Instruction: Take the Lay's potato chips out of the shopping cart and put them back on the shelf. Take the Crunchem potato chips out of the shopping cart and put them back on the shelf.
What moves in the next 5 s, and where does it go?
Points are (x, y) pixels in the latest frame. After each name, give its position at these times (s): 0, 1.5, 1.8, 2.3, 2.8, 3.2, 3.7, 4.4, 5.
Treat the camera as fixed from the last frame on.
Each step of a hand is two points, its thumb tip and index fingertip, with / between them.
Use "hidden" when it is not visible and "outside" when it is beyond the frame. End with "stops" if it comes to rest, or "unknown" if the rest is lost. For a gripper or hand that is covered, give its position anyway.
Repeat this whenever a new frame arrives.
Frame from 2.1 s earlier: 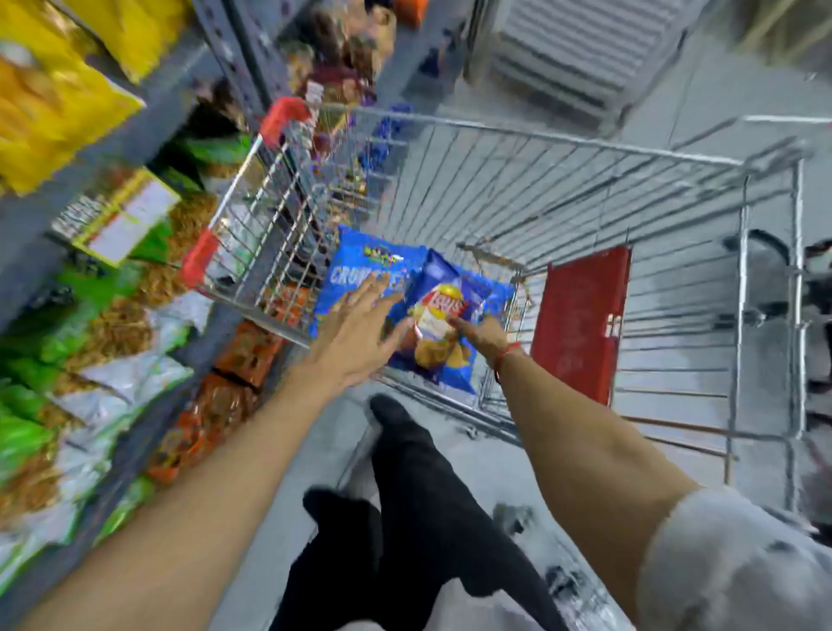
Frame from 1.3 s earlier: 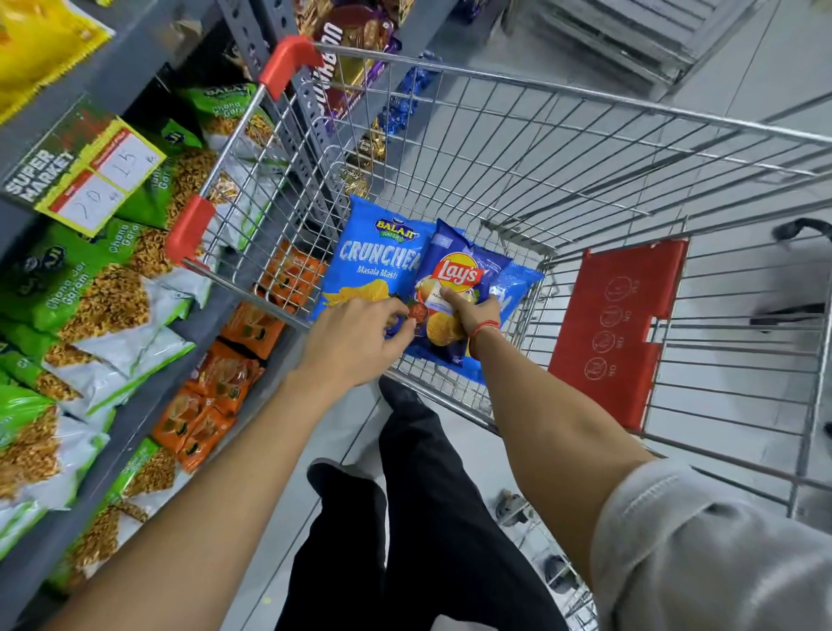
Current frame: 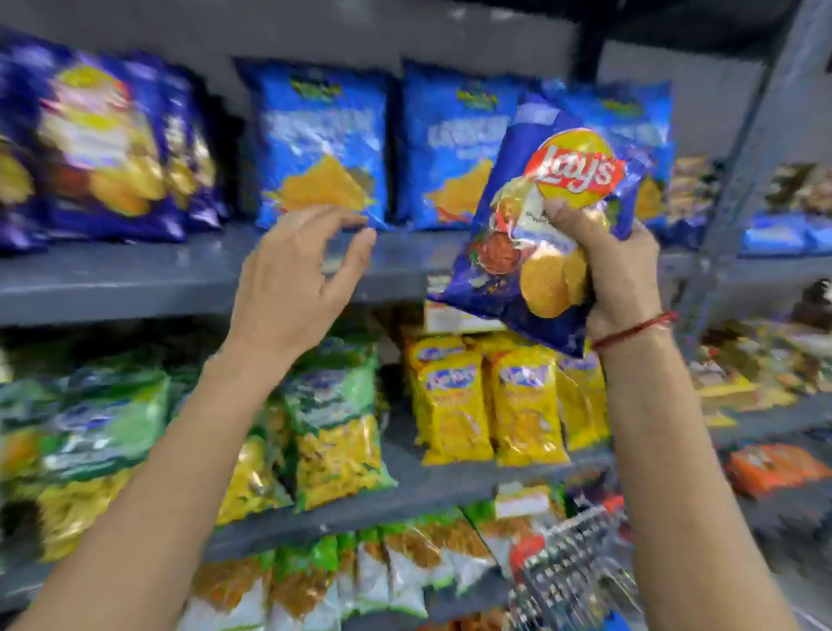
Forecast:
dark blue Lay's chips bag: (546, 224) (123, 161) stops
blue Balaji Crunchem chips bag: outside outside outside outside outside outside outside (782, 336) (542, 138)
left hand: (365, 232)/(362, 227) (84, 285)/(63, 268) (224, 277)/(216, 262) (598, 481)/(593, 467) outside/(587, 627) outside outside/(633, 628) (736, 358)/(714, 324) (525, 151)/(499, 131)
right hand: (541, 211)/(557, 197) (110, 134)/(185, 133) (309, 155)/(345, 151) (673, 458)/(692, 466) outside outside outside (789, 365)/(826, 341) (567, 142)/(581, 122)

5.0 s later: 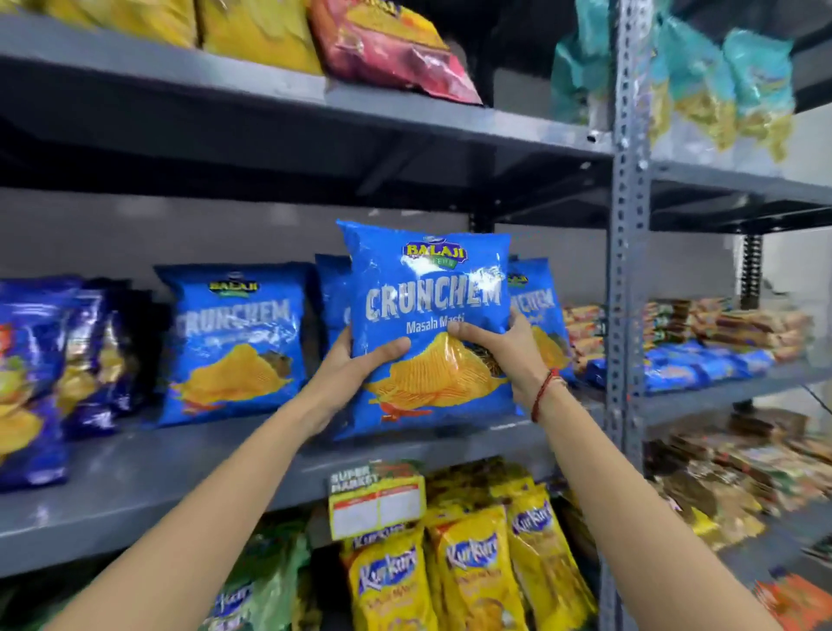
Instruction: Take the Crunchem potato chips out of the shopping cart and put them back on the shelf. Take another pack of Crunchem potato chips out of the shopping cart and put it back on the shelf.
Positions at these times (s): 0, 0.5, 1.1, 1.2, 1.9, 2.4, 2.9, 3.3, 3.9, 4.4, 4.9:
blue Balaji Crunchem chips bag: (426, 328) (394, 340) stops
blue Balaji Crunchem chips bag: hidden hidden hidden hidden outside outside outside outside (594, 412) (280, 312) (217, 336)
left hand: (406, 346)/(391, 321) (381, 347)/(359, 342) (411, 378)/(388, 348) (475, 438)/(461, 409) outside outside outside outside (556, 443)/(536, 406) (239, 336)/(233, 311) (190, 341)/(168, 333)
right hand: (448, 331)/(464, 307) (409, 340)/(424, 321) (503, 381)/(526, 370) (552, 432)/(574, 424) outside outside outside outside (610, 443)/(642, 416) (300, 327)/(337, 301) (230, 333)/(266, 316)

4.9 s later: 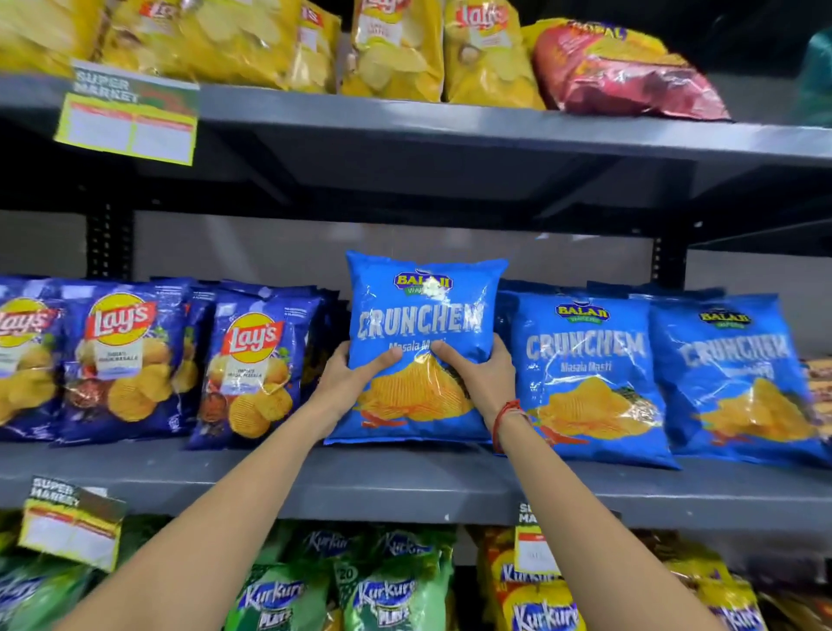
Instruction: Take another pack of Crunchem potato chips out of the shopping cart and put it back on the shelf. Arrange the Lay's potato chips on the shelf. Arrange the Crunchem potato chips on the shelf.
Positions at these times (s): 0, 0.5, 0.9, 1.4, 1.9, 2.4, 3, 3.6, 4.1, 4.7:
dark blue Lay's chips bag: (254, 368) (254, 368) (254, 368) (258, 365) (250, 361) (245, 356) (243, 358) (232, 359) stops
blue Balaji Crunchem chips bag: (419, 349) (425, 365) (430, 370) (430, 370) (430, 370) (430, 370) (430, 370) (430, 370) (428, 367) (428, 352)
left hand: (400, 351)/(376, 340) (411, 363)/(382, 362) (356, 371)/(329, 340) (245, 466)/(203, 438) (242, 474)/(207, 458) (241, 473)/(210, 458) (240, 473)/(208, 461) (264, 440)/(237, 420) (389, 407)/(353, 364) (394, 421)/(373, 370)
right hand: (431, 348)/(457, 334) (440, 361)/(476, 354) (414, 327)/(459, 303) (252, 402)/(317, 368) (234, 410)/(270, 385) (230, 404)/(283, 378) (237, 424)/(283, 403) (297, 376)/(332, 366) (434, 395)/(500, 353) (432, 391)/(471, 354)

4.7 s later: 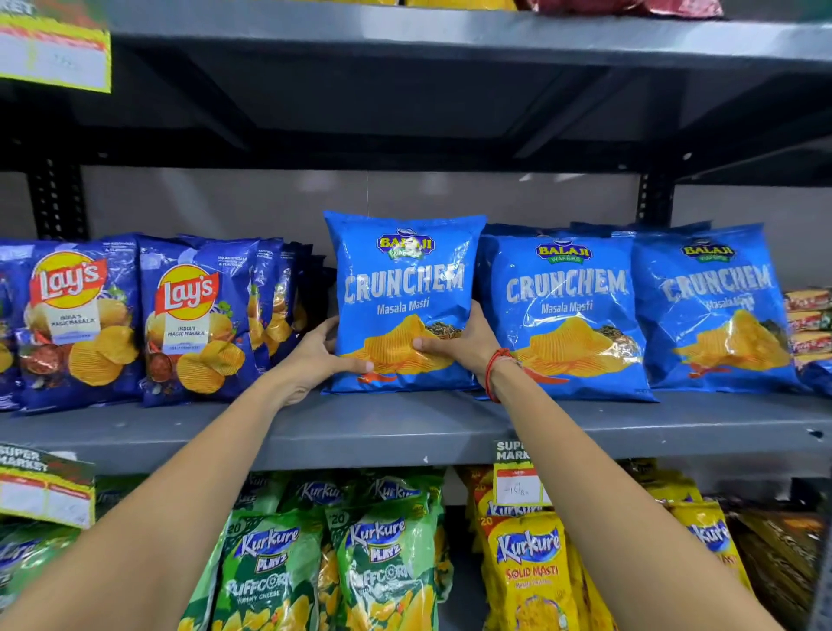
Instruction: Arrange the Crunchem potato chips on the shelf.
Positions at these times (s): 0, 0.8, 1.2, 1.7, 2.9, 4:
left hand: (372, 372)/(350, 323) (449, 286)/(418, 253) (550, 369)/(485, 307) (548, 381)/(495, 311) (731, 339)/(671, 304) (747, 361)/(655, 328)
right hand: (410, 340)/(450, 301) (491, 293)/(533, 252) (585, 356)/(644, 305) (593, 375)/(631, 314) (726, 314)/(795, 297) (737, 325)/(800, 323)

